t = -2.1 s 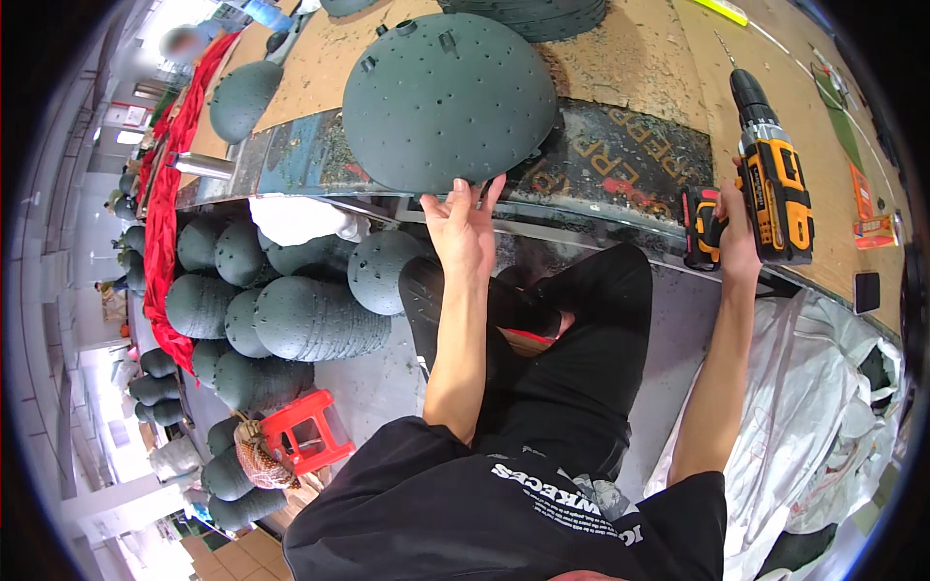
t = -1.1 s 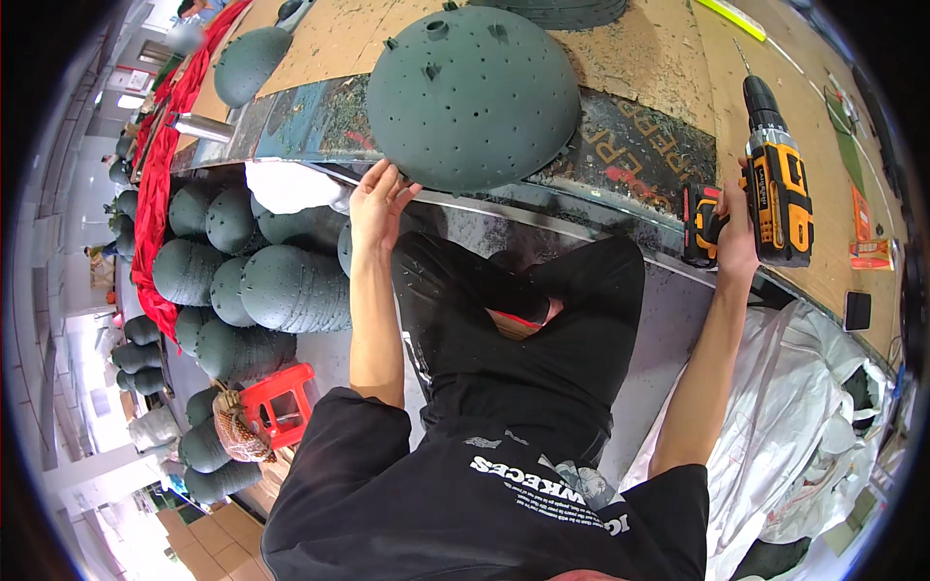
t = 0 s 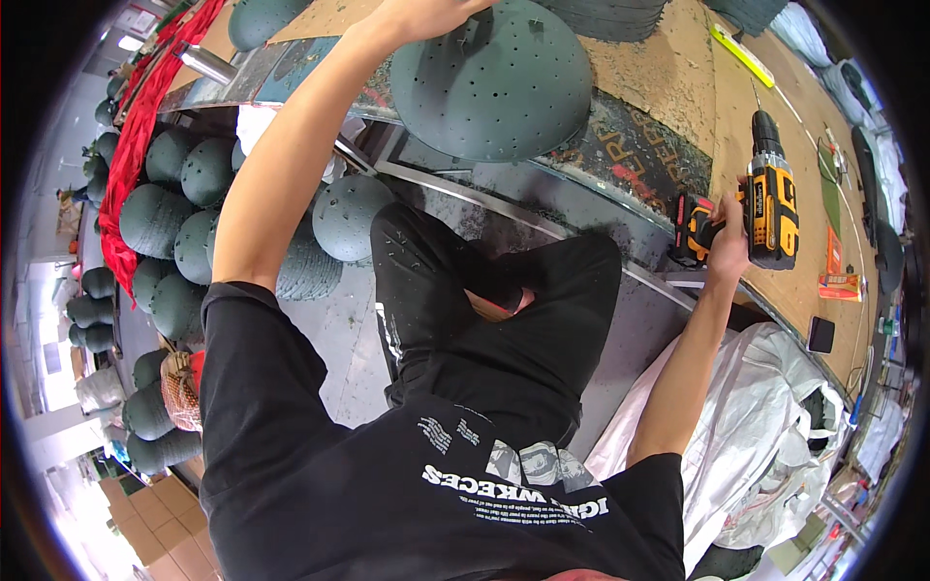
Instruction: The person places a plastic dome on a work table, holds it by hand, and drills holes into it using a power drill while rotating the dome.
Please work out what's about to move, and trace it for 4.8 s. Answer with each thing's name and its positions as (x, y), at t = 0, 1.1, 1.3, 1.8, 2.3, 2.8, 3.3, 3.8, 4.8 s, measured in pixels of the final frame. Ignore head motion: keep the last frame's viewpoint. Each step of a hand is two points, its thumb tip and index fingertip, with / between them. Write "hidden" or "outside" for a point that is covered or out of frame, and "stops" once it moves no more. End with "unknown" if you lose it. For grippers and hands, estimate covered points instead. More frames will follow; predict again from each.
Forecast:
yellow and black cordless drill: (761, 203) (758, 226) (681, 282) (537, 311) (564, 300) (570, 275) (549, 224) (572, 277) (593, 334)
left hand: outside outside outside (504, 8)/(475, 4) (494, 3)/(467, 4) (496, 3)/(474, 4) (496, 5)/(474, 7) (492, 3)/(469, 6) outside
right hand: (726, 195)/(734, 176) (720, 211)/(728, 190) (625, 270)/(640, 240) (503, 328)/(514, 307) (532, 313)/(533, 300) (541, 297)/(534, 286) (522, 259)/(540, 227) (543, 300)/(542, 285) (562, 355)/(558, 346)

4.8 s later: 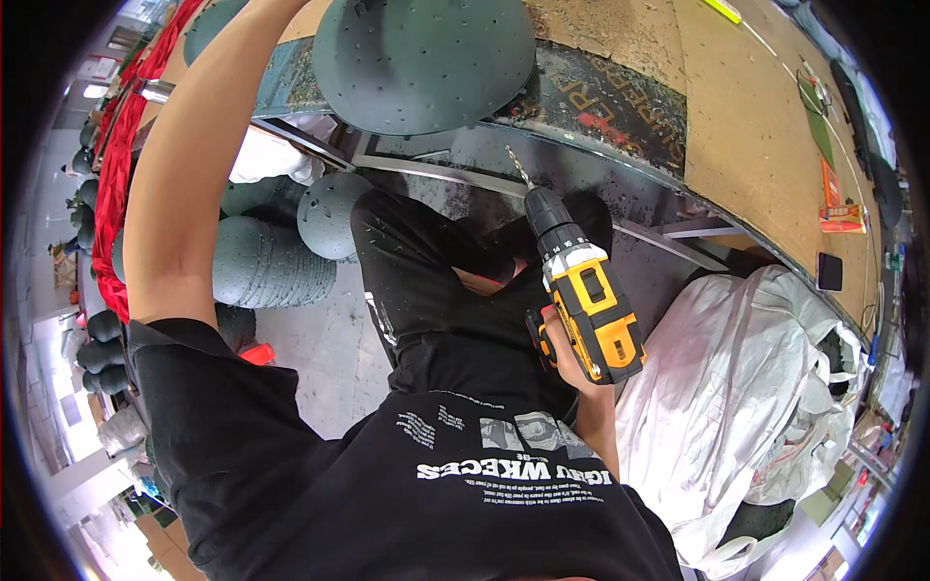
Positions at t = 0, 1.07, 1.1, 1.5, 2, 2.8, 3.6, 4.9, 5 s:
dark green perforated plastic dome: (423, 52) (433, 63) (433, 63) (436, 63) (434, 68) (432, 59) stops
yellow and black cordless drill: (584, 293) (529, 234) (529, 235) (523, 232) (481, 193) (576, 299) (564, 267) (526, 197) (514, 173)
right hand: (554, 319)/(548, 310) (499, 260)/(493, 253) (500, 260)/(494, 254) (490, 262)/(506, 227) (465, 231)/(478, 185) (542, 320)/(545, 304) (533, 290)/(537, 267) (502, 230)/(515, 196) (494, 215)/(510, 178)

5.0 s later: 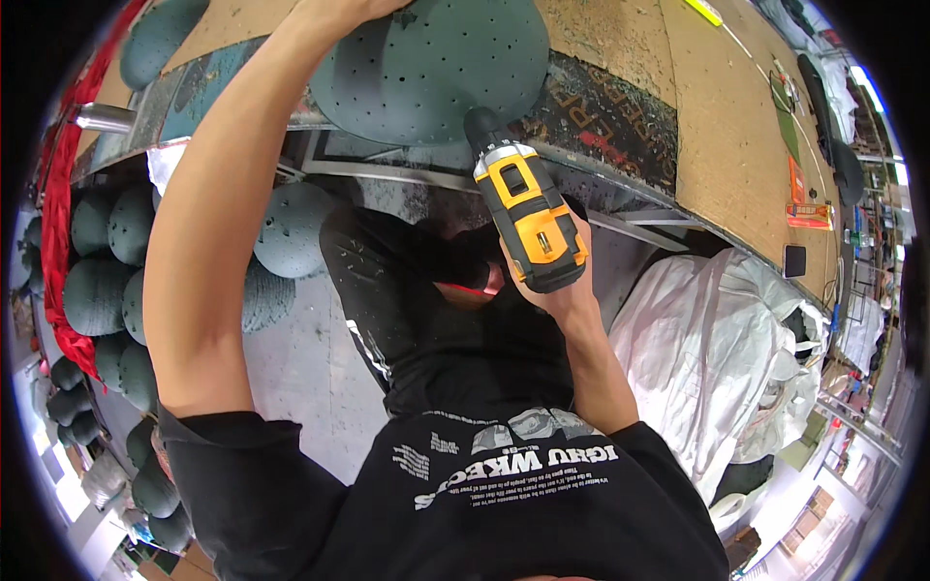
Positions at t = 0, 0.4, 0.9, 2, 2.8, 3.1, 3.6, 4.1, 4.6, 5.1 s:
dark green perforated plastic dome: (430, 64) (437, 65) (425, 64) (429, 68) (445, 61) (441, 59) (435, 53) (443, 48) (434, 49) (433, 57)
yellow and black cordless drill: (525, 203) (543, 232) (593, 327) (564, 264) (527, 258) (484, 209) (504, 221) (576, 287) (606, 321) (601, 309)
right hand: (503, 248)/(521, 210) (511, 273)/(529, 229) (565, 345)/(569, 330) (533, 299)/(541, 267) (502, 305)/(546, 262) (483, 242)/(516, 207) (490, 265)/(529, 234) (540, 325)/(563, 281) (572, 347)/(578, 333) (564, 332)/(569, 321)

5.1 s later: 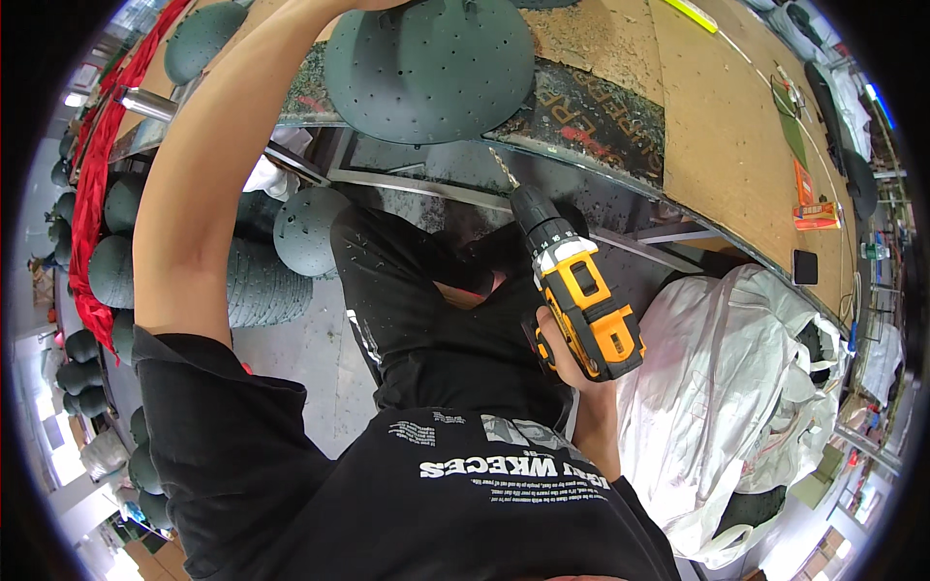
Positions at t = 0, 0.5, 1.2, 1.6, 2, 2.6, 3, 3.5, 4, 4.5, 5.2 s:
dark green perforated plastic dome: (429, 65) (435, 75) (435, 76) (435, 74) (433, 74) (430, 67) (406, 55) (431, 67) (432, 73) (431, 77) (433, 68)
yellow and black cordless drill: (578, 292) (567, 238) (557, 235) (519, 184) (530, 205) (578, 310) (577, 317) (568, 289) (557, 227) (551, 238) (505, 179)
right hand: (542, 316)/(543, 301) (532, 261)/(531, 244) (519, 256)/(520, 233) (497, 219)/(505, 174) (503, 245)/(516, 200) (539, 341)/(542, 327) (547, 342)/(548, 331) (535, 314)/(535, 305) (522, 254)/(521, 240) (513, 261)/(514, 235) (478, 218)/(499, 187)

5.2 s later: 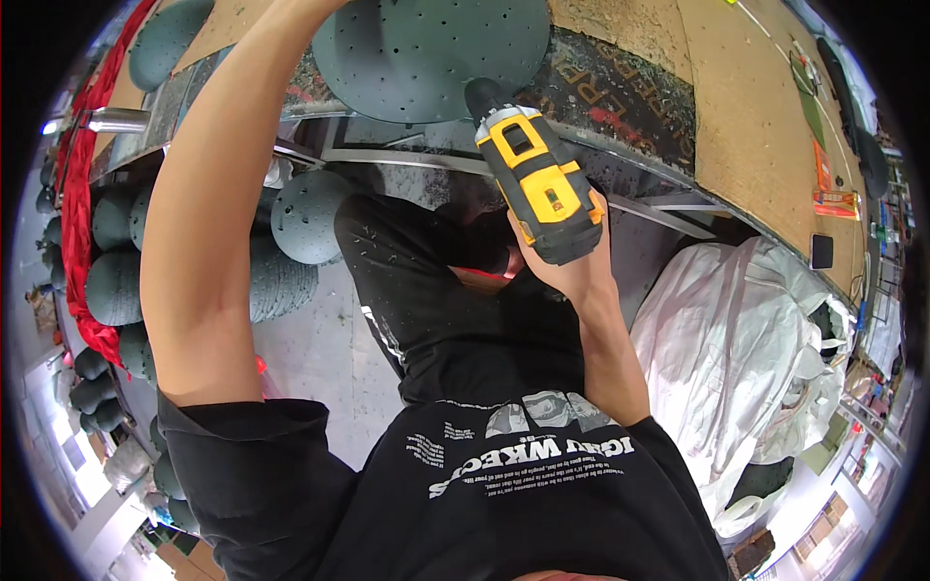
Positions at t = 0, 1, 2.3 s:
dark green perforated plastic dome: (432, 42) (429, 33) (334, 35)
yellow and black cordless drill: (533, 174) (770, 135) (751, 135)
left hand: outside (369, 132)/(385, 133) (270, 139)/(259, 110)
right hand: (505, 219)/(527, 183) (733, 127)/(738, 108) (717, 123)/(722, 107)

